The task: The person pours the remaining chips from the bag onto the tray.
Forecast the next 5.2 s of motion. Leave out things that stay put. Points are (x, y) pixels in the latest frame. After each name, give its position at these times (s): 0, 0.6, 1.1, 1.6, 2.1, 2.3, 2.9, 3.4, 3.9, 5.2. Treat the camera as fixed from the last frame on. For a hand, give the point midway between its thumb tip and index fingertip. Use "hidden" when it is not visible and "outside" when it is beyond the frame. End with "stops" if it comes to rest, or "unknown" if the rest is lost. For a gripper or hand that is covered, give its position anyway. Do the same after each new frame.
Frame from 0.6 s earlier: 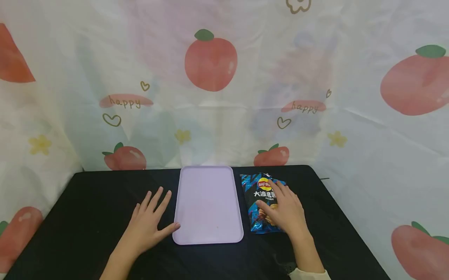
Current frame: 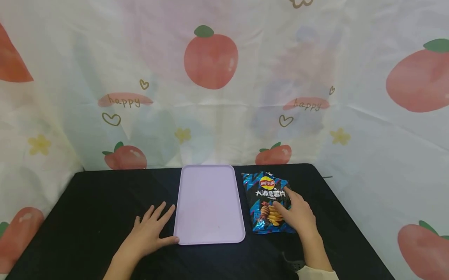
blue and black Lay's chip bag: (267, 203) (269, 203) (267, 203) (267, 192) (259, 183) (256, 182) (238, 184) stops
right hand: (287, 194) (295, 194) (300, 192) (301, 182) (296, 178) (293, 178) (264, 169) (247, 165) (242, 162) (236, 161)

